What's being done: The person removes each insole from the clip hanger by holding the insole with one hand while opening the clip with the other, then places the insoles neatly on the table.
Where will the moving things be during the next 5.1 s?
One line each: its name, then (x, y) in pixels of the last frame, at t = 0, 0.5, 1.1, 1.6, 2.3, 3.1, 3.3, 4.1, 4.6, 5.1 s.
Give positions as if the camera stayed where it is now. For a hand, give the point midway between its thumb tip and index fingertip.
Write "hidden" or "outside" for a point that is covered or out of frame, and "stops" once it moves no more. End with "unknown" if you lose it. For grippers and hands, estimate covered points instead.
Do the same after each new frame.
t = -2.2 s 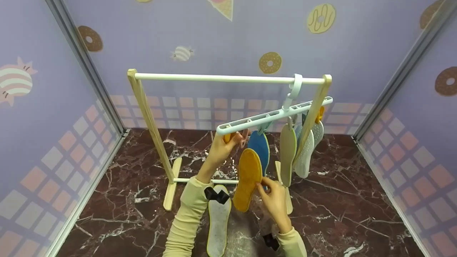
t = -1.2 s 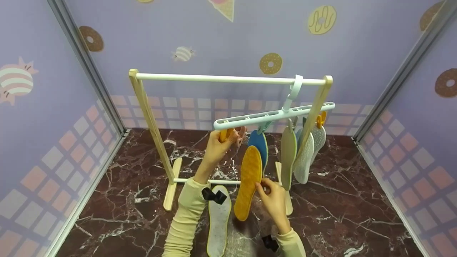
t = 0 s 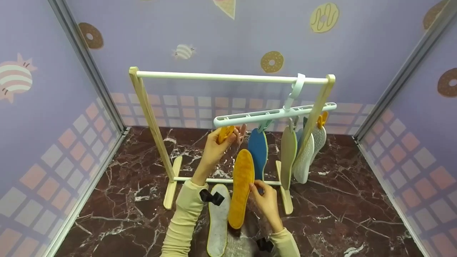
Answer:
orange insole: (241, 188) (240, 189) (236, 192) (231, 195) (230, 196) (227, 199) (227, 199) (222, 207) (220, 211) (220, 214)
right hand: (247, 181) (246, 182) (242, 184) (237, 187) (236, 187) (233, 189) (233, 189) (228, 192) (227, 195) (228, 198)

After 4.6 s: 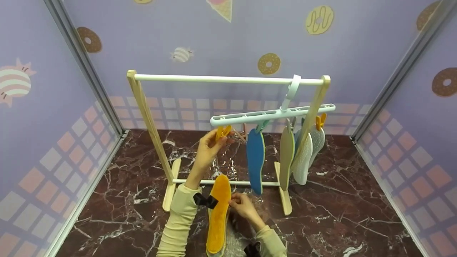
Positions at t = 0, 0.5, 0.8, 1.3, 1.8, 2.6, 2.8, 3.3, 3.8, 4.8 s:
right hand: (226, 197) (227, 199) (227, 200) (227, 201) (226, 200) (231, 201) (232, 201) (234, 198) (239, 193) (257, 190)

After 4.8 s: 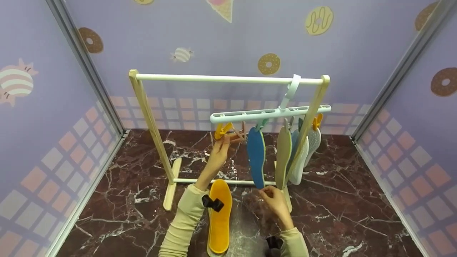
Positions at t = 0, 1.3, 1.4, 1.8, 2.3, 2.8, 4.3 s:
blue insole: (256, 158) (255, 160) (255, 160) (255, 161) (255, 163) (255, 163) (251, 168)
left hand: (231, 132) (250, 125) (252, 125) (257, 124) stops
right hand: (257, 189) (255, 177) (256, 176) (255, 176) (255, 176) stops

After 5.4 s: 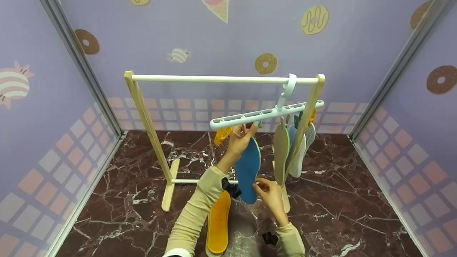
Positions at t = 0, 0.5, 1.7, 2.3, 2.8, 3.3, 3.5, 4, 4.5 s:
blue insole: (248, 169) (248, 170) (254, 168) (255, 169) (255, 173) (252, 180) (251, 184) (249, 188) (248, 192)
left hand: (255, 121) (254, 121) (255, 121) (251, 120) (249, 122) (248, 124) (247, 124) stops
right hand: (251, 180) (251, 180) (256, 181) (256, 182) (256, 185) (253, 190) (252, 193) (251, 196) (250, 199)

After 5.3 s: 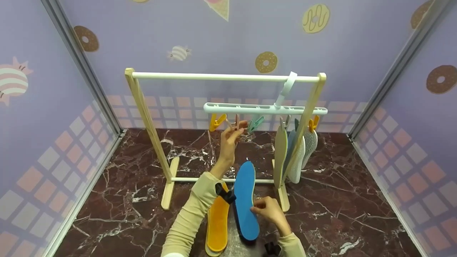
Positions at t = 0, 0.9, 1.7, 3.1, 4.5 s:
blue insole: (245, 200) (242, 210) (241, 216) (242, 221) (242, 221)
left hand: (242, 123) (242, 123) (242, 123) (246, 127) (256, 120)
right hand: (250, 206) (248, 214) (246, 220) (250, 223) (267, 195)

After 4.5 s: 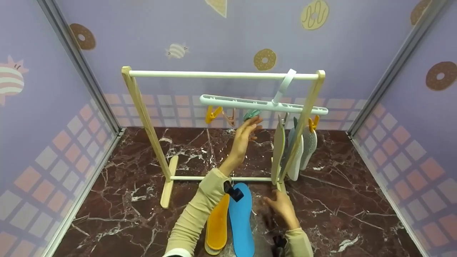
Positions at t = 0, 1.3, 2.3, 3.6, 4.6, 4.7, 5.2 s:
left hand: (254, 118) (264, 117) (272, 117) (280, 114) stops
right hand: (266, 193) (275, 176) (279, 174) (276, 176) (275, 179) stops

